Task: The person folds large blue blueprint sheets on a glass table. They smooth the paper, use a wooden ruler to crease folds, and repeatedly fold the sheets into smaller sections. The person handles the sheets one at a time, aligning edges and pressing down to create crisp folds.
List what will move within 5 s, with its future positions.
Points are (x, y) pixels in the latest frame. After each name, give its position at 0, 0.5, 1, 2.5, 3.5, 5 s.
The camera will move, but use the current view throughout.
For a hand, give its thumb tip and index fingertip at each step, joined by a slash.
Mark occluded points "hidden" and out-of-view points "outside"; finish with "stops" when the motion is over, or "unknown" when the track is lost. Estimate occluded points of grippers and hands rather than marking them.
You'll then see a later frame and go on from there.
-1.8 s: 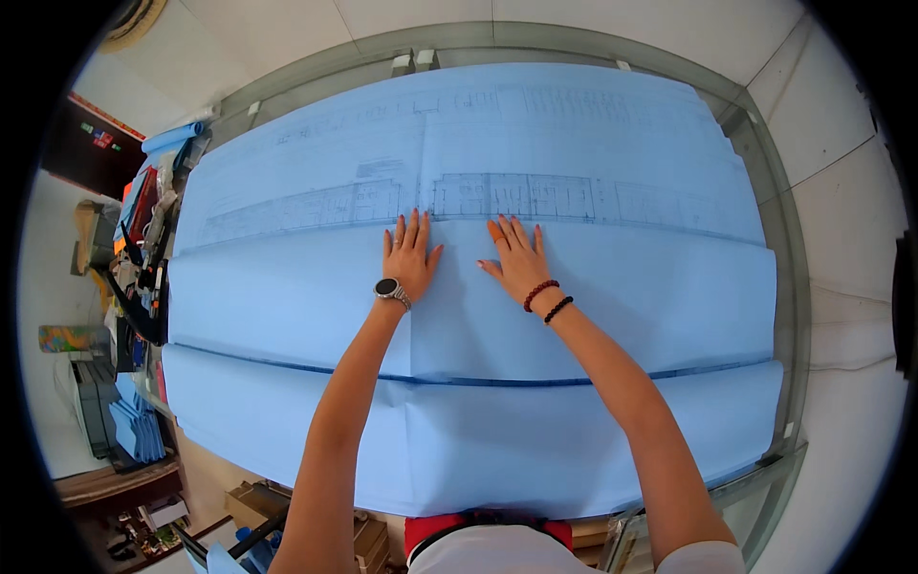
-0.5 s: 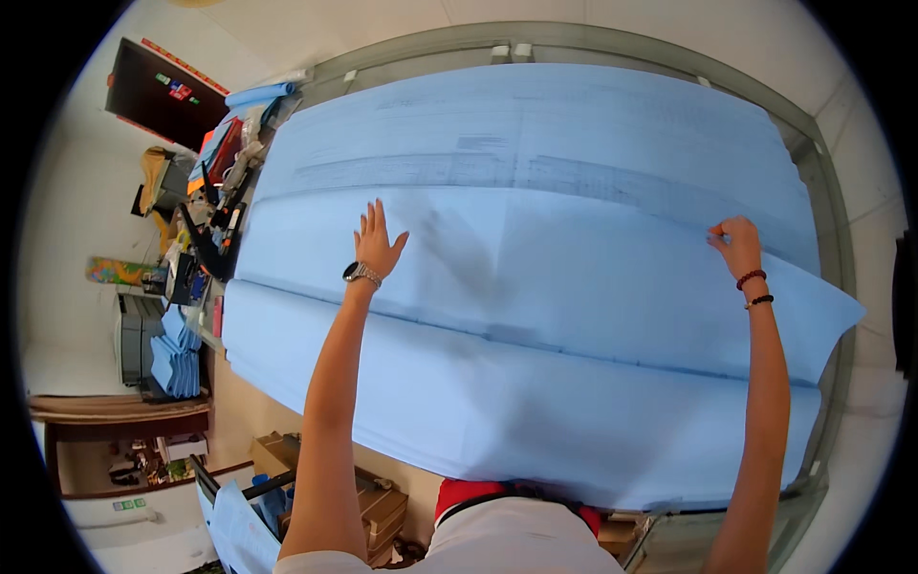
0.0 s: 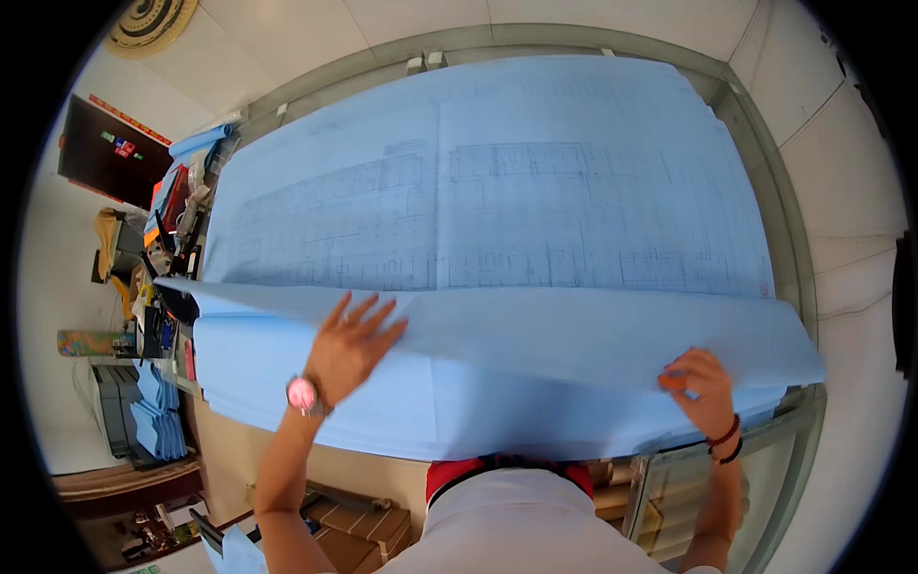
long blue blueprint sheet: (466, 333) (473, 381) stops
long blue blueprint sheet: (473, 201) (473, 201) (473, 201) (476, 199) (475, 247) (456, 250)
left hand: (380, 342)/(401, 321) (437, 414)/(455, 390) (447, 303)/(425, 256) (472, 213)/(444, 187) (510, 323)/(537, 306) (358, 255)/(333, 223)
right hand: (673, 386)/(669, 382) (594, 360)/(592, 317) (553, 344)/(541, 312) (612, 120)/(614, 116) (645, 310)/(625, 280) (638, 184)/(633, 174)

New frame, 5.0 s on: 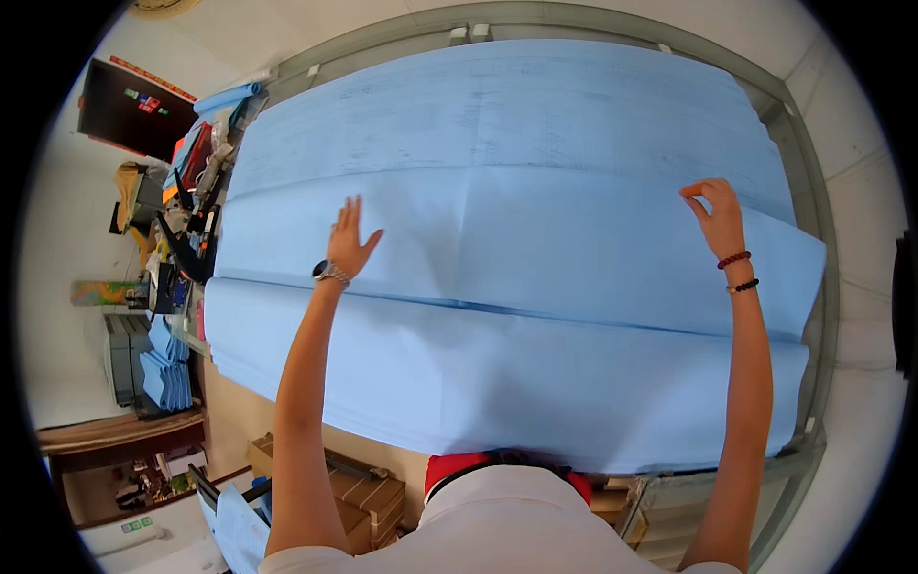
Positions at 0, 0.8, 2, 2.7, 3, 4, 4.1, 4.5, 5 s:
long blue blueprint sheet: (488, 241) (506, 236) (514, 377) (490, 379) stops
short blue blueprint sheet: (445, 132) (445, 132) (445, 132) (445, 132) (445, 132) (445, 132) (445, 132) (451, 194) (447, 204)
left hand: (382, 230)/(358, 195) (476, 286)/(458, 245) (470, 375)/(474, 330) (512, 383)/(504, 339) (492, 350)/(472, 303) (495, 215)/(470, 181) (495, 215)/(470, 181) unknown
right hand: (689, 200)/(686, 188) (570, 203)/(574, 165) (578, 435)/(581, 435) (546, 365)/(554, 325) (564, 346)/(572, 316) (591, 116)/(612, 97) (592, 107)/(615, 90) (582, 122)/(587, 121) (596, 236)/(588, 232)

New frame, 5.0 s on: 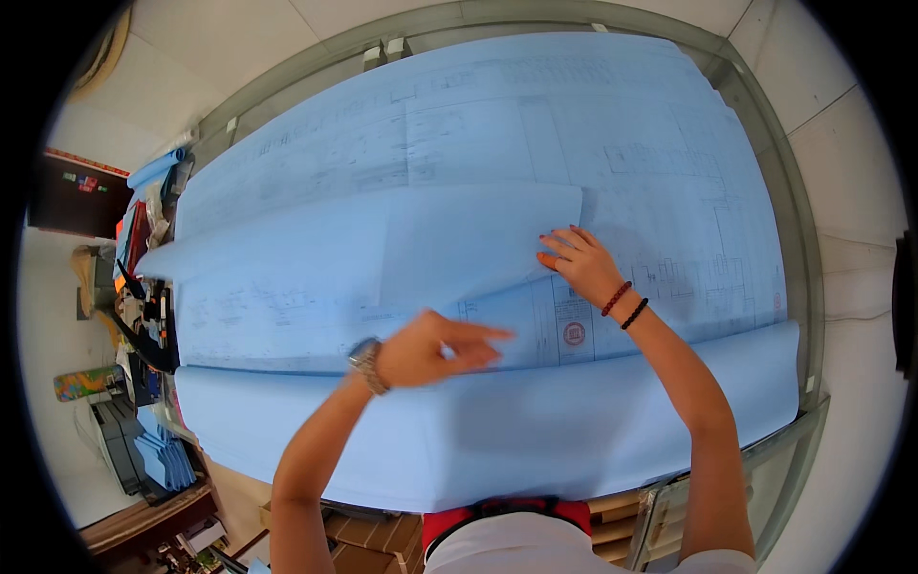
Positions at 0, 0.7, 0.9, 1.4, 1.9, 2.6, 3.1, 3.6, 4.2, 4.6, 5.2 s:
short blue blueprint sheet: (387, 258) (394, 293) (397, 298) (385, 297) (373, 386) (405, 441) stops
short blue blueprint sheet: (387, 151) (387, 151) (387, 151) (387, 151) (387, 151) (387, 151) (387, 151) (384, 231) (378, 239) (381, 251) (384, 291)
left hand: (484, 365)/(497, 344) (422, 240)/(414, 208) (351, 261)/(334, 237) (288, 332)/(258, 315) (286, 368)/(241, 312) (441, 274)/(414, 236) (438, 279)/(409, 245) unknown
right hand: (556, 261)/(546, 258) (420, 238)/(428, 205) (452, 243)/(458, 199) (501, 203)/(494, 191) (511, 452)/(495, 452) (497, 403)/(483, 380) (518, 115)/(546, 88) (522, 115)/(528, 82) (556, 187)/(569, 132) (579, 218)/(584, 171) (588, 280)/(576, 265)

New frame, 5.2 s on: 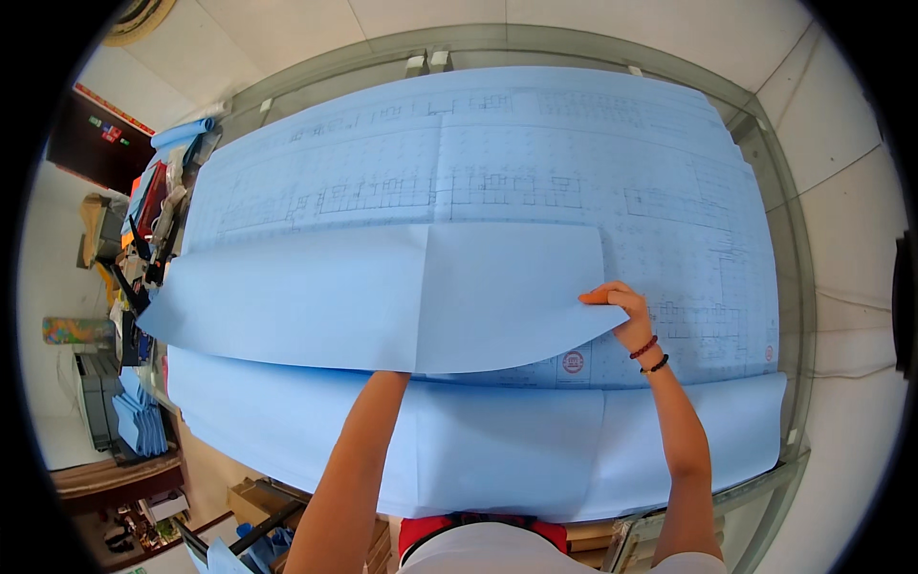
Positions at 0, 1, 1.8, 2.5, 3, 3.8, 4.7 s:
short blue blueprint sheet: (402, 294) (405, 297) (405, 297) (360, 401) (417, 436) stops
left hand: (437, 333)/(434, 314) (448, 250)/(437, 218) (294, 298)/(273, 293) (301, 371)/(262, 338) (417, 379)/(403, 336) (464, 285)/(445, 247) (461, 290)/(442, 254)
right hand: (596, 314)/(588, 298) (462, 251)/(470, 218) (529, 250)/(547, 213) (545, 418)/(554, 424) (526, 485)/(520, 463) (550, 238)/(550, 204) (612, 133)/(629, 118)

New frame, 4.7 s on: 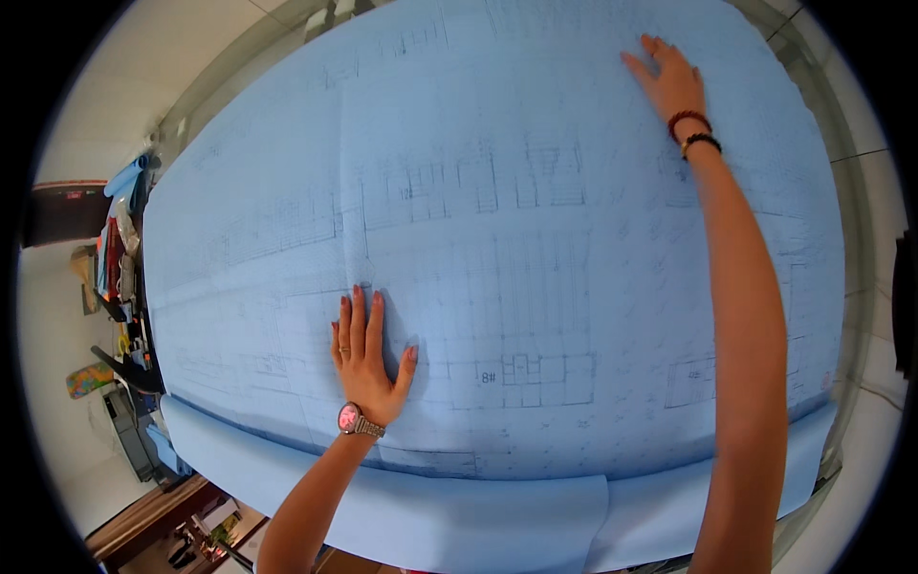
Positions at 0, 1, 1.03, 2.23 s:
right hand: (622, 57)/(646, 34) (638, 59)/(661, 49) (638, 58)/(661, 48) (688, 141)/(695, 120)

